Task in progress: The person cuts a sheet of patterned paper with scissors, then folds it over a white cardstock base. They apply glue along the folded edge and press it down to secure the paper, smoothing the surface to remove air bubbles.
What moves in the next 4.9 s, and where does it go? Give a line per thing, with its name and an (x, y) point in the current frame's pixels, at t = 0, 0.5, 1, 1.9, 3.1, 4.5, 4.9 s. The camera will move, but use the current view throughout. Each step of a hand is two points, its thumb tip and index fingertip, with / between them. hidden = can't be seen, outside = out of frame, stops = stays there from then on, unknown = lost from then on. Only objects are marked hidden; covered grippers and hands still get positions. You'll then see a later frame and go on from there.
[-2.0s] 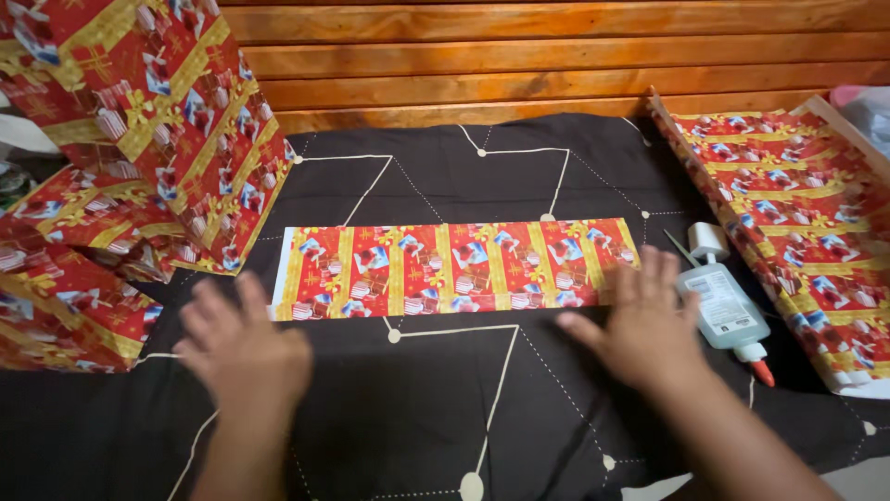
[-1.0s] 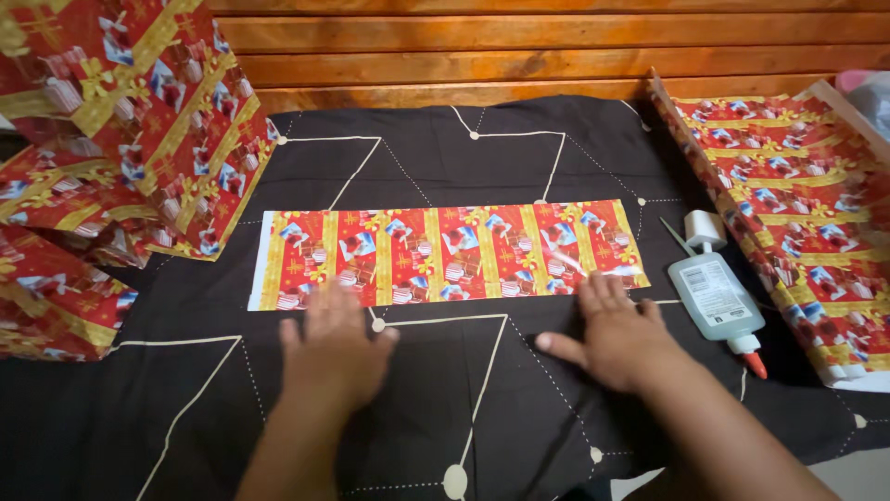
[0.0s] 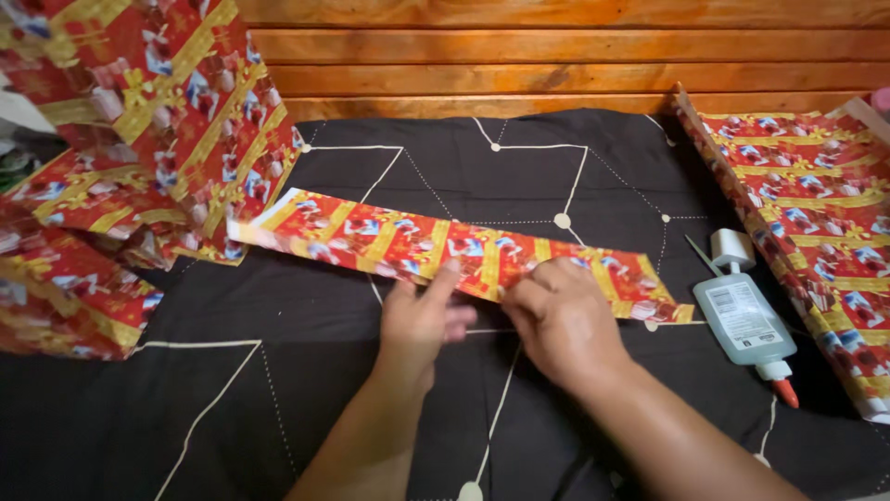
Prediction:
red and gold wrapping paper strip: (459, 259) (409, 11) (441, 262) (454, 284) (453, 282) stops
left hand: (452, 268)/(452, 278) (394, 61)/(392, 10) (455, 295)/(463, 264) (458, 337)/(465, 324) (285, 339)/(283, 342) (457, 317)/(453, 321) (453, 308)/(438, 318)
right hand: (507, 306)/(514, 302) (497, 316)/(506, 271) (523, 326)/(536, 319) (504, 335)/(498, 324) (621, 314)/(619, 309) (643, 303)/(644, 305) (641, 303)/(649, 302)

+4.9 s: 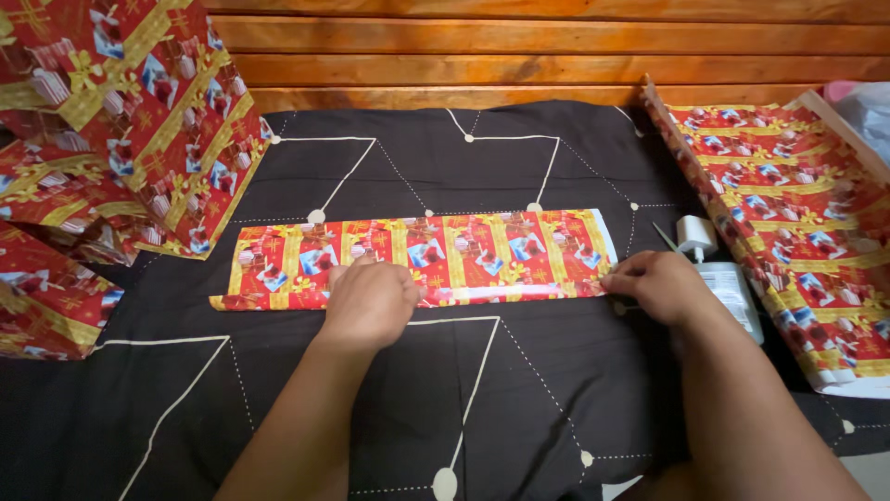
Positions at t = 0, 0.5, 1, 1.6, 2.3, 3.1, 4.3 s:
left hand: (422, 290)/(407, 301) (420, 297)/(406, 305) (428, 291)/(439, 272) (517, 353)/(500, 291) (507, 356)/(505, 300) (521, 360)/(510, 299) (442, 337)/(390, 291)
right hand: (606, 284)/(614, 282) (603, 287)/(614, 283) (597, 286)/(610, 287) (597, 287)/(612, 284) (517, 341)/(505, 286) (533, 336)/(587, 284) (463, 350)/(478, 292)

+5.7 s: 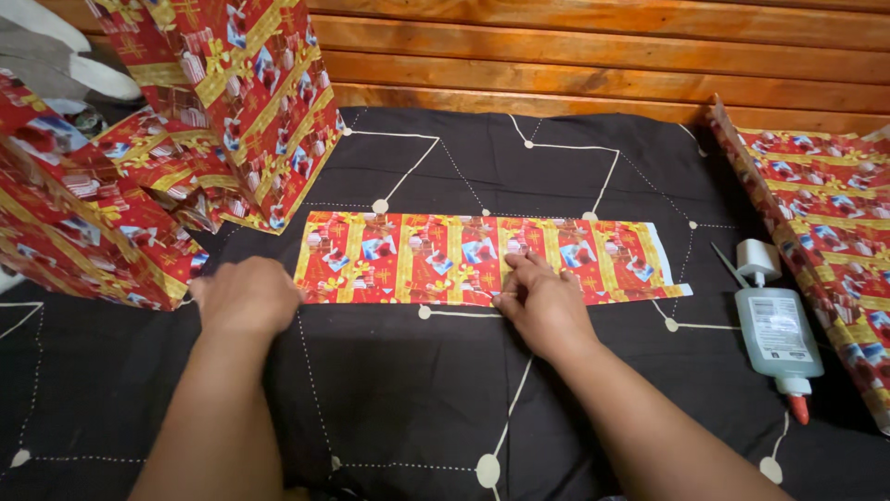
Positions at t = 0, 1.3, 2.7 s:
left hand: (289, 291)/(282, 286) (382, 315)/(299, 291) (363, 308)/(345, 301)
right hand: (500, 301)/(512, 297) (499, 303)/(511, 292) (564, 316)/(580, 304)

